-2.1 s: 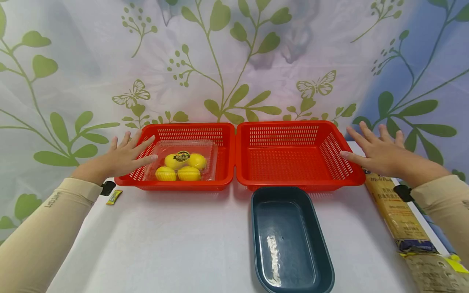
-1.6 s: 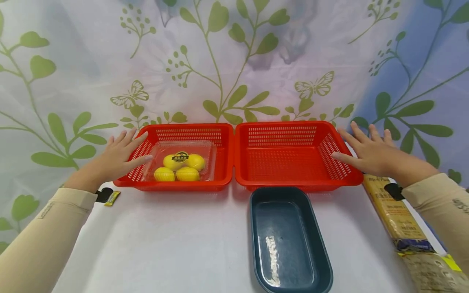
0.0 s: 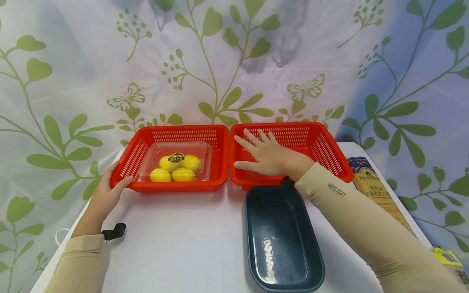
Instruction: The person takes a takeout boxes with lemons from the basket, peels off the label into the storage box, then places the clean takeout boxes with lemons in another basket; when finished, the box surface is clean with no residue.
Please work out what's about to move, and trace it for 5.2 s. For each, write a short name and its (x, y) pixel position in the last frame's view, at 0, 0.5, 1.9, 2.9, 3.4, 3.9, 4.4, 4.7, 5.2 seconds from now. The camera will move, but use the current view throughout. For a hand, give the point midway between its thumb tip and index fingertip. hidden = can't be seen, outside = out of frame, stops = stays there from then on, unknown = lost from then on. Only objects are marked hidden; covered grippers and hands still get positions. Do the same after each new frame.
clear plastic takeout box of lemons: (176, 163) (176, 163) (176, 163) (173, 163) (171, 162) (170, 155) (171, 150) stops
round black and gold label sticker: (176, 158) (176, 158) (176, 158) (173, 157) (172, 155) (172, 148) (174, 143) stops
right hand: (240, 152) (195, 166) (194, 158) (196, 154) (195, 153) (197, 147) (199, 142) (202, 141) (203, 142)

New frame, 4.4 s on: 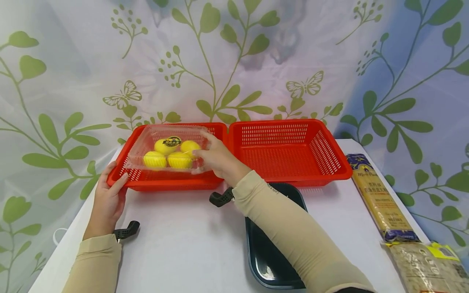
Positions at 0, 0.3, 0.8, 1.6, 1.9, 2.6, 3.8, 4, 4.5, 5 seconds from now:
clear plastic takeout box of lemons: (169, 149) (172, 147) (170, 150) (171, 159) (170, 165) (169, 190) (182, 222) (185, 224) (186, 235) (186, 230)
round black and gold label sticker: (172, 142) (175, 139) (173, 141) (174, 149) (173, 155) (172, 178) (183, 212) (185, 214) (184, 227) (186, 222)
right hand: (197, 141) (201, 139) (202, 140) (207, 146) (207, 152) (210, 174) (222, 207) (223, 210) (221, 219) (221, 218)

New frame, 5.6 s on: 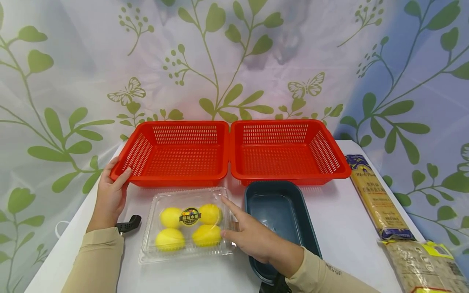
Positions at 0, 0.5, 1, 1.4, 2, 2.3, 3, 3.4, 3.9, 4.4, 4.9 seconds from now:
left hand: (126, 163) (124, 165) (143, 193) (158, 215) (163, 215) stops

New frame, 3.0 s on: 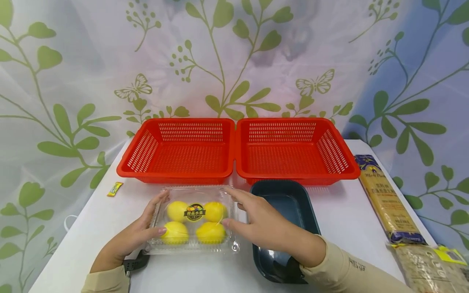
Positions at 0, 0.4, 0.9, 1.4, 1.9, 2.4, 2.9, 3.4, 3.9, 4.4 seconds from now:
round black and gold label sticker: (194, 212) (194, 212) (194, 212) (195, 212) (195, 214) (195, 217) (195, 217) (204, 210) (227, 201) (257, 204)
right hand: (224, 207) (206, 197) (197, 207) (199, 207) (198, 210) (198, 211) (198, 210) (210, 205) (236, 196) (266, 197)

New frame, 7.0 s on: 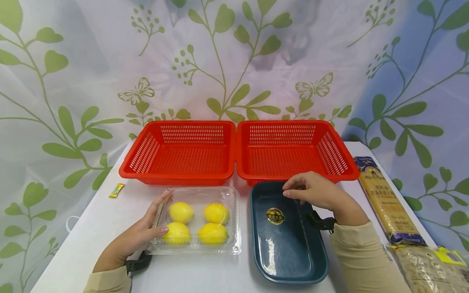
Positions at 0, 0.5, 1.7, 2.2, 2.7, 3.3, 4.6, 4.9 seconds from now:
clear plastic takeout box of lemons: (196, 220) (196, 220) (195, 220) (195, 220) (196, 220) (197, 215) (195, 180) (208, 163)
right hand: (289, 195) (310, 187) (341, 176) stops

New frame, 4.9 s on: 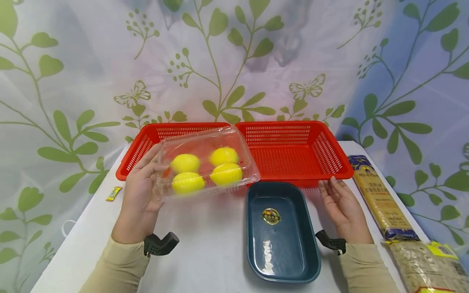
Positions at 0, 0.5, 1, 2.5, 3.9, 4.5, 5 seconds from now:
clear plastic takeout box of lemons: (204, 164) (242, 147) (256, 136) (274, 147) (279, 153) stops
left hand: (164, 154) (206, 133) (228, 122) (256, 126) (264, 139) (260, 135) (252, 136)

